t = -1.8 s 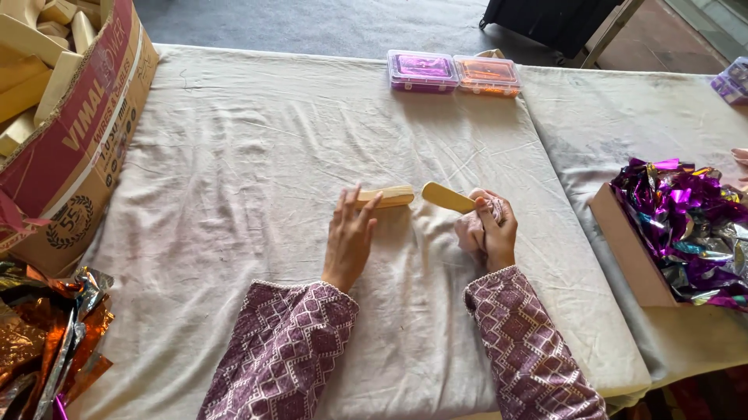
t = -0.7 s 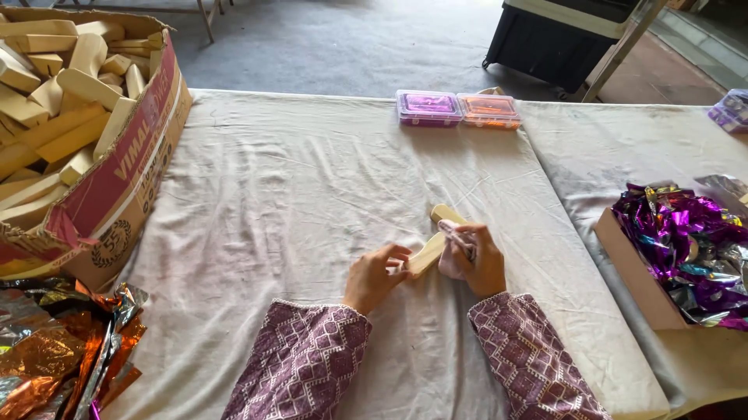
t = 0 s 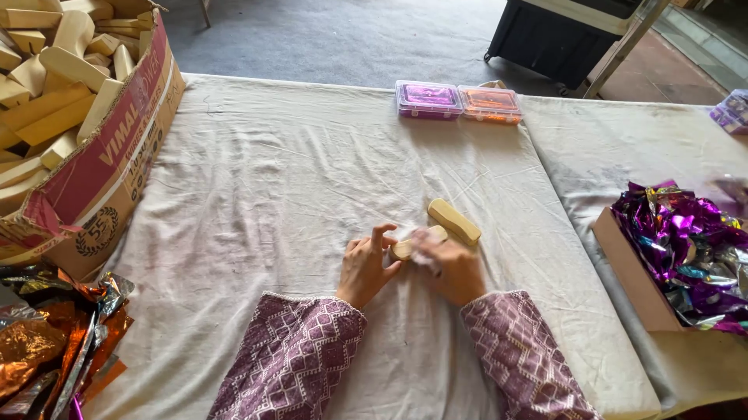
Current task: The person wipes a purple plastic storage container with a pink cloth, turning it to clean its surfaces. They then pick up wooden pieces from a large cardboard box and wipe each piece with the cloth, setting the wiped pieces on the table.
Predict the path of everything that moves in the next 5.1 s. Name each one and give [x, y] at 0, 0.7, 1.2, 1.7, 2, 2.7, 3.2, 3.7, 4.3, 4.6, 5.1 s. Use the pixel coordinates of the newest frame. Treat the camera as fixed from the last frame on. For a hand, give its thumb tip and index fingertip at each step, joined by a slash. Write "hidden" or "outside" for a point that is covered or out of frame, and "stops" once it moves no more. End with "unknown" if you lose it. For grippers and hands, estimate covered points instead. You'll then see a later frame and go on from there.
pink cloth: [427, 245] [414, 250] [415, 248] [408, 258] [437, 237] [413, 254] [420, 246] [438, 237] [436, 231] [409, 257] [409, 252]
right hand: [417, 269]/[412, 246] [422, 263]/[411, 245] [414, 269]/[405, 242] [409, 273]/[395, 246] [430, 257]/[424, 230] [415, 268]/[405, 242] [420, 263]/[408, 241] [434, 253]/[429, 230] [433, 253]/[426, 228] [414, 269]/[404, 250] [413, 267]/[403, 246]

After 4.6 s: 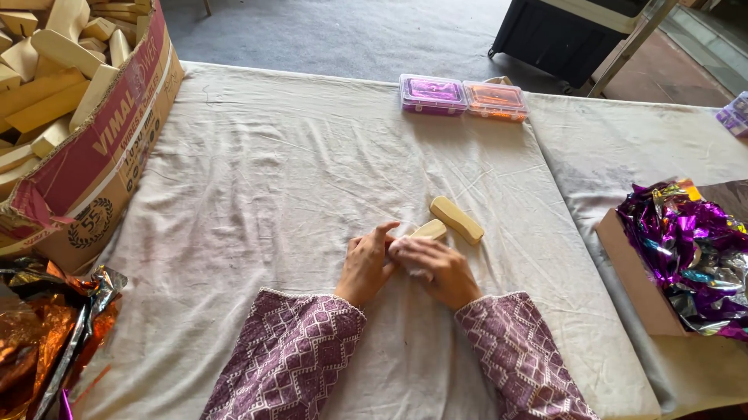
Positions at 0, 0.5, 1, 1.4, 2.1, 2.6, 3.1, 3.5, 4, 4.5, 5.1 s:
pink cloth: [409, 254] [409, 249] [435, 234] [432, 235] [441, 230] [447, 228] [402, 259] [406, 248] [406, 247] [406, 247] [433, 230]
left hand: [397, 260]/[395, 221] [400, 262]/[395, 221] [407, 256]/[392, 235] [386, 252]/[386, 224] [394, 255]/[389, 217] [395, 254]/[396, 238] [393, 252]/[393, 211] [401, 258]/[389, 209] [398, 262]/[388, 210] [399, 257]/[389, 212] [408, 256]/[393, 237]
right hand: [414, 266]/[403, 248] [413, 265]/[403, 244] [432, 252]/[428, 225] [426, 254]/[420, 228] [440, 249]/[437, 219] [444, 246]/[440, 218] [399, 274]/[392, 251] [412, 257]/[403, 240] [411, 260]/[401, 241] [411, 260]/[399, 242] [431, 251]/[423, 227]

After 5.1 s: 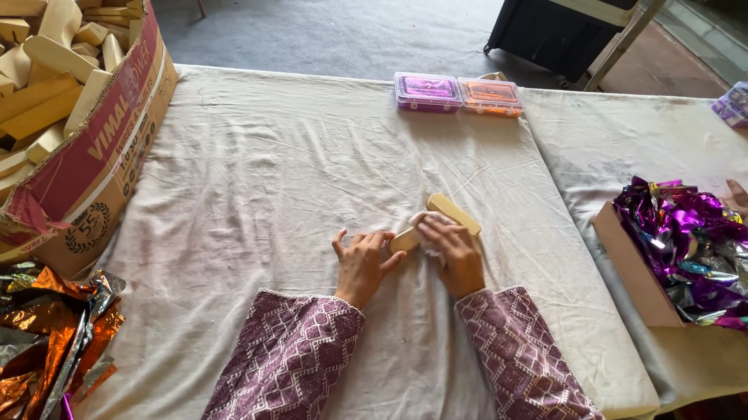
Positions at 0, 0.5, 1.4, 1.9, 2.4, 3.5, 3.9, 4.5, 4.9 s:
pale wooden brush block: [453, 213] [453, 213] [453, 213] [453, 213] [453, 213] [453, 213] [459, 211] [412, 238] [413, 239]
pink cloth: [430, 229] [428, 229] [439, 226] [424, 228] [423, 230] [495, 243] [514, 243] stops
left hand: [405, 255]/[390, 236] [396, 253]/[388, 225] [399, 251]/[394, 234] [390, 249]/[386, 223] [395, 251]/[387, 227] [391, 240]/[386, 227] [389, 235]/[376, 206] [414, 264]/[421, 225] [403, 260]/[409, 235]
right hand: [428, 250]/[420, 226] [426, 246]/[418, 226] [435, 243]/[431, 220] [424, 247]/[411, 224] [421, 249]/[411, 228] [493, 217]/[509, 204] [463, 224]/[475, 202] [412, 266]/[439, 252] [414, 264]/[430, 245]

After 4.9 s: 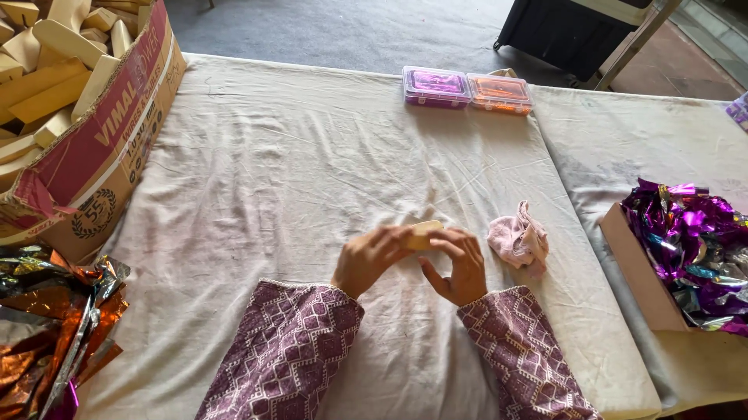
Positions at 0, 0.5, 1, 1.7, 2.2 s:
left hand: [406, 254]/[413, 230] [396, 240]/[378, 216] [384, 240]/[388, 207] [384, 245]/[385, 218] [388, 243]/[383, 204]
right hand: [417, 258]/[434, 239] [426, 242]/[422, 213] [423, 248]/[424, 217] [430, 252]/[428, 219] [429, 249]/[435, 207]

